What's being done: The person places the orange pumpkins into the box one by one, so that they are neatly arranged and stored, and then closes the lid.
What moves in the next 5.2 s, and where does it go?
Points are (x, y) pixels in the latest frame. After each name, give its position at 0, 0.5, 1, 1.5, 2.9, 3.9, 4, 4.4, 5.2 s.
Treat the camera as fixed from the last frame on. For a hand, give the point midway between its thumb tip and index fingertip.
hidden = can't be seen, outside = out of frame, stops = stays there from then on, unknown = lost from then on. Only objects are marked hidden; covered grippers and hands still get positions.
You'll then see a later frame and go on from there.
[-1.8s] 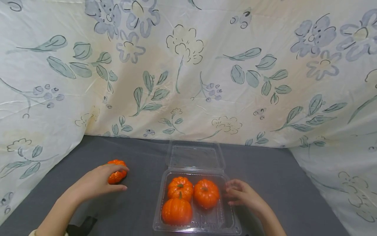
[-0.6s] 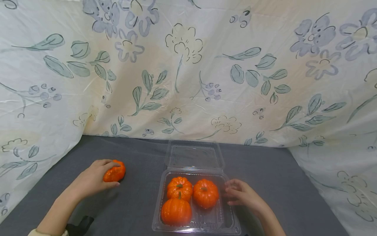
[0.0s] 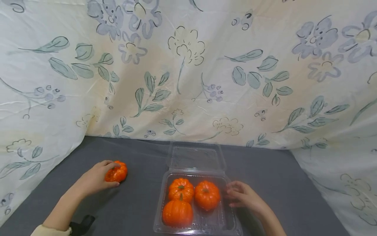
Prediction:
small orange pumpkin: (117, 172) (119, 171) (120, 171) (131, 170) (191, 184) (210, 208) (210, 208) (211, 208) (213, 216)
left hand: (119, 177) (121, 174) (122, 173) (137, 172) (197, 187) (215, 212) (215, 213) (216, 213) (217, 221)

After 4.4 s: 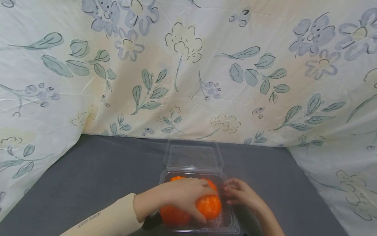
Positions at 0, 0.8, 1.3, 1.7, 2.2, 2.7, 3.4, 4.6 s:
small orange pumpkin: (209, 206) (211, 214) (211, 213) (212, 214) (212, 215) (211, 216) (208, 215) (208, 215)
left hand: (213, 211) (214, 218) (216, 217) (217, 217) (216, 218) (216, 215) (201, 192) (165, 155)
right hand: (225, 189) (225, 189) (225, 188) (226, 189) (226, 189) (226, 189) (226, 189) (231, 167)

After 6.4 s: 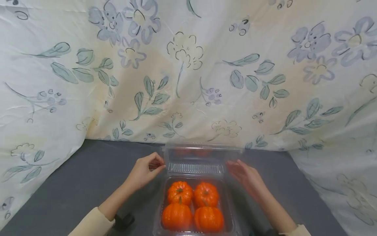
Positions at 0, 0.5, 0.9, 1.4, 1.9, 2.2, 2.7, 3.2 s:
clear plastic box lid: (199, 156) (198, 183) (196, 198) (196, 200) stops
left hand: (164, 168) (162, 180) (161, 199) (162, 209) (158, 217) (156, 226) (156, 234) (156, 235)
right hand: (234, 161) (236, 176) (235, 193) (236, 217) (238, 225) (239, 226) (240, 229) (238, 235)

